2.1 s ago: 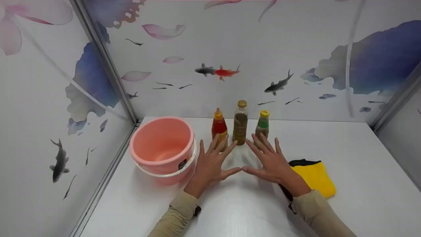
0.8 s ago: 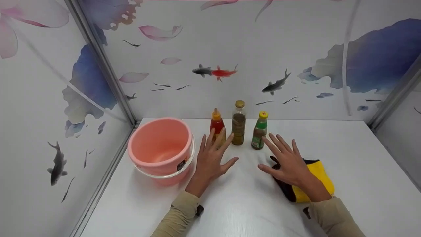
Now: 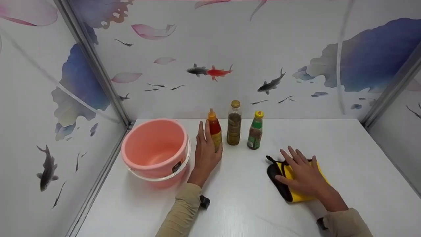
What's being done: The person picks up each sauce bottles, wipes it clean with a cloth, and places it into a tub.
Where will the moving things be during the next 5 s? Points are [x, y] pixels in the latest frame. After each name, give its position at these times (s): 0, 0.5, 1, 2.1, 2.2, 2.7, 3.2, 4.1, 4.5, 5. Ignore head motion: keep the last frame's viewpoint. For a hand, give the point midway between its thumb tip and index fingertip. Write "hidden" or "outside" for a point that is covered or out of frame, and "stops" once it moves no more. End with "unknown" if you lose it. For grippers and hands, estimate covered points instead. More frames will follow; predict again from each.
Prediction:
red sauce squeeze bottle with orange cap: [214, 132] [214, 131] [215, 131] [215, 132] [217, 132] [226, 136] [237, 140] [247, 148] [238, 140] [246, 148]
yellow and black cloth: [295, 180] [295, 180] [290, 178] [279, 169] [277, 166] [270, 153] [264, 140] [262, 140] [257, 145] [264, 142]
left hand: [218, 133] [218, 131] [218, 130] [219, 132] [220, 132] [228, 133] [237, 138] [247, 142] [239, 136] [248, 143]
right hand: [280, 164] [282, 169] [281, 171] [274, 160] [273, 157] [266, 146] [263, 133] [259, 136] [254, 140] [261, 137]

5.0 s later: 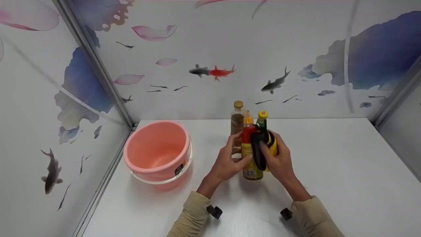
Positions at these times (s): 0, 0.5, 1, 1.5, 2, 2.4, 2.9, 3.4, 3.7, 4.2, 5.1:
red sauce squeeze bottle with orange cap: [249, 150] [254, 156] [247, 146] [243, 141] [249, 148] [254, 154] [254, 157] [246, 146] [241, 140] [246, 147] [251, 152]
left hand: [252, 144] [257, 148] [249, 140] [245, 140] [252, 147] [256, 152] [257, 153] [250, 143] [244, 139] [249, 143] [255, 148]

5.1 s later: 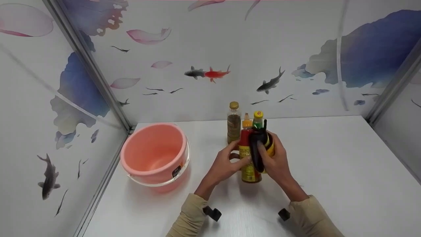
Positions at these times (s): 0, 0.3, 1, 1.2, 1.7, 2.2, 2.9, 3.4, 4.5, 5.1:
red sauce squeeze bottle with orange cap: [247, 152] [244, 147] [237, 141] [239, 143] [247, 150] [250, 155] [240, 142] [243, 144] [250, 153] [241, 140]
left hand: [251, 148] [246, 144] [240, 140] [243, 142] [249, 147] [254, 152] [242, 140] [245, 142] [253, 150] [242, 140]

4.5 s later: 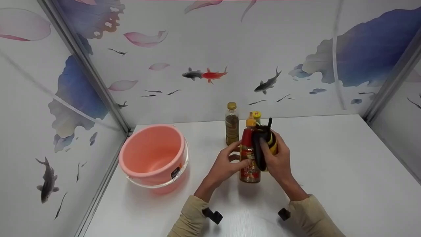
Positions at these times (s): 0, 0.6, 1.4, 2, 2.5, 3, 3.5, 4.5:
red sauce squeeze bottle with orange cap: [249, 153] [239, 141] [248, 146] [251, 153] [249, 148] [241, 138] [246, 143] [249, 150]
yellow and black cloth: [264, 147] [257, 151] [264, 149] [267, 148] [266, 148] [260, 151] [261, 151] [265, 149]
left hand: [251, 150] [240, 140] [249, 147] [256, 156] [253, 152] [243, 141] [247, 145] [254, 152]

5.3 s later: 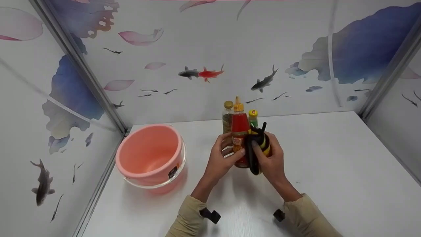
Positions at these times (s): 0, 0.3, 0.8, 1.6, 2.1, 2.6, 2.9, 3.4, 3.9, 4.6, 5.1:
red sauce squeeze bottle with orange cap: [240, 136] [242, 138] [245, 142] [251, 152] [246, 146] [234, 136] [237, 139] [241, 146] [245, 152] [239, 139] [240, 140]
yellow and black cloth: [257, 150] [259, 150] [262, 149] [266, 146] [262, 147] [252, 150] [254, 151] [256, 150] stops
left hand: [242, 142] [244, 144] [248, 149] [254, 156] [249, 148] [240, 140] [241, 143] [247, 148] [250, 154] [238, 139] [239, 139]
right hand: [257, 139] [259, 138] [263, 136] [266, 134] [262, 136] [253, 140] [254, 139] stops

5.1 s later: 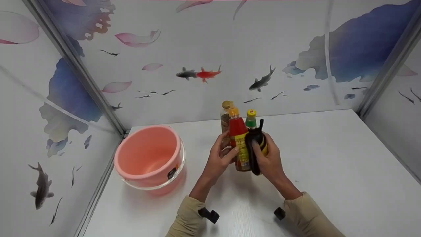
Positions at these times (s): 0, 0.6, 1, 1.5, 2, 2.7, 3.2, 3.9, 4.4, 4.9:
red sauce squeeze bottle with orange cap: [239, 140] [247, 151] [247, 151] [243, 145] [237, 138] [241, 144] [244, 151] [239, 144] [237, 143] [241, 148]
left hand: [238, 139] [248, 147] [248, 147] [244, 144] [237, 139] [243, 143] [248, 149] [241, 143] [240, 141] [243, 145]

